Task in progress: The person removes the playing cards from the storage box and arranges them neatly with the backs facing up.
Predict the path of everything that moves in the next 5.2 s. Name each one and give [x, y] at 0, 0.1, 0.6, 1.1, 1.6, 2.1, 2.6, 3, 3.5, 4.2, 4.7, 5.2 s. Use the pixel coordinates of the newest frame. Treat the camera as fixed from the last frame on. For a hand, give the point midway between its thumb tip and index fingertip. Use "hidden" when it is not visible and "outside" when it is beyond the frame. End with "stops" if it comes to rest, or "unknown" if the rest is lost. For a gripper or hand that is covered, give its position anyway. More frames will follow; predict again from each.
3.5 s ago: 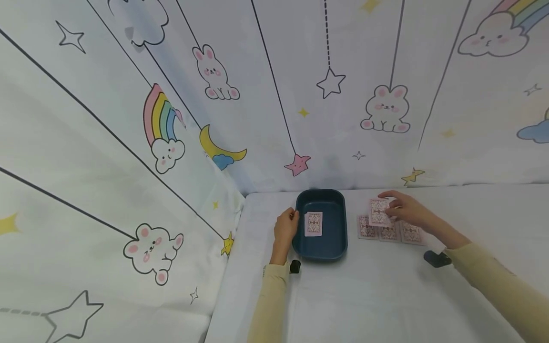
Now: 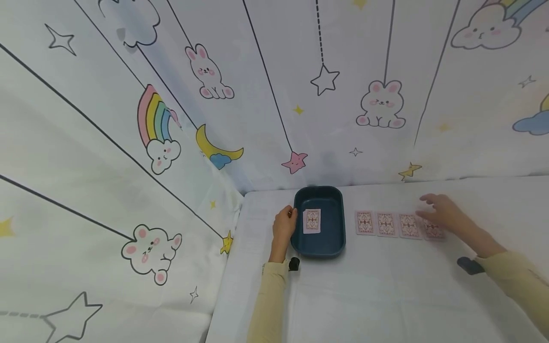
right hand: [423, 207] [416, 206] [392, 201] [368, 199] [347, 196] [331, 198] [315, 203] [312, 211] [315, 215] [319, 203] [315, 206] [324, 204]

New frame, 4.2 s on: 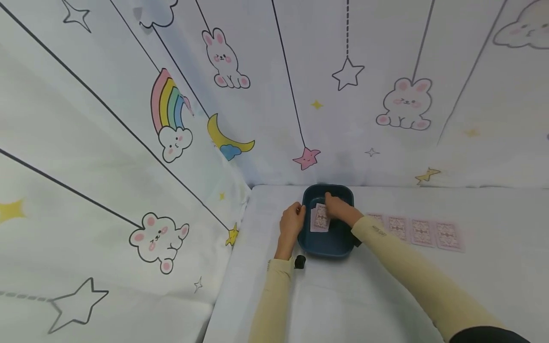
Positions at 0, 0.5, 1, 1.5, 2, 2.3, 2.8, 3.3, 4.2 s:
red-backed playing card: [321, 217] [320, 214] [329, 212] [341, 212] [354, 214] [363, 214] [380, 216] [400, 220] [447, 230]
right hand: [329, 203] [326, 206] [335, 204] [346, 203] [359, 205] [367, 205] [384, 206] [404, 209] [453, 221]

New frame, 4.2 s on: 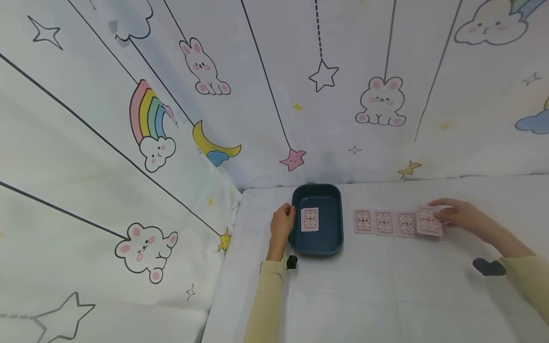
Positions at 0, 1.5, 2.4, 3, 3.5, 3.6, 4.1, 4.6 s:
red-backed playing card: [429, 221] [456, 227] stops
right hand: [435, 212] [463, 217] [432, 206] [397, 204] [372, 202] [367, 202] [342, 200] [315, 205]

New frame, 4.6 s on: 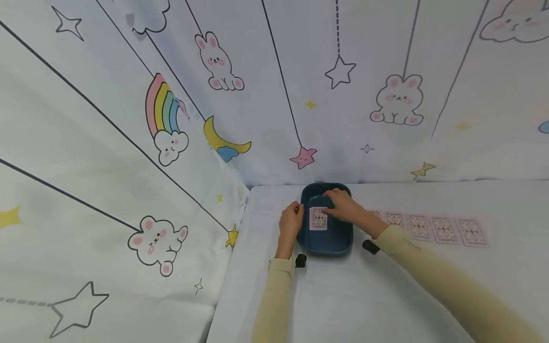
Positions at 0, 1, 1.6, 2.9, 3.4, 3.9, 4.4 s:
red-backed playing card: [318, 218] [317, 219] [318, 215] [333, 211] [357, 209] [378, 213] [402, 216]
right hand: [325, 204] [320, 212] [322, 205] [337, 203] [360, 201] [380, 203] [405, 206]

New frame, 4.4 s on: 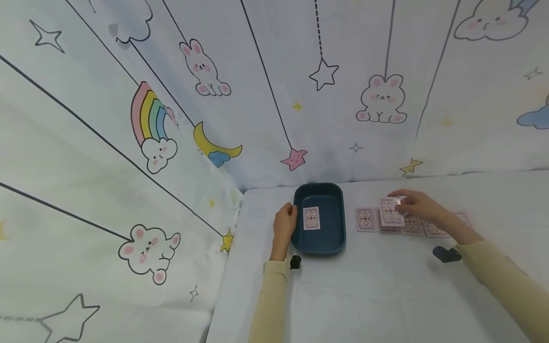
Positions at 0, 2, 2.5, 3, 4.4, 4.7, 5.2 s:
red-backed playing card: [391, 212] hidden hidden [487, 225] stops

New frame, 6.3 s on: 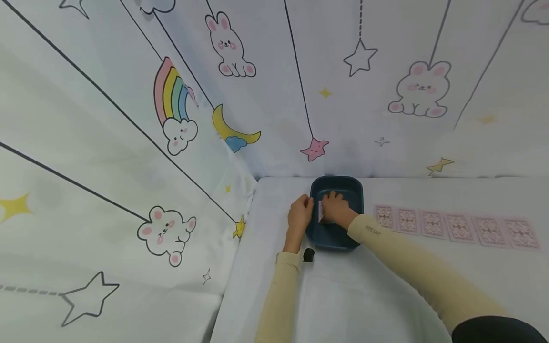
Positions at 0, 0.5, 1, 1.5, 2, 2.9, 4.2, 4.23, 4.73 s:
red-backed playing card: [324, 212] [327, 211] [327, 210] [340, 208] [355, 207] [387, 212] [425, 217] [425, 217] [439, 220]
right hand: [325, 209] [331, 201] [333, 202] [346, 200] [360, 199] [392, 202] [430, 207] [431, 208] [445, 211]

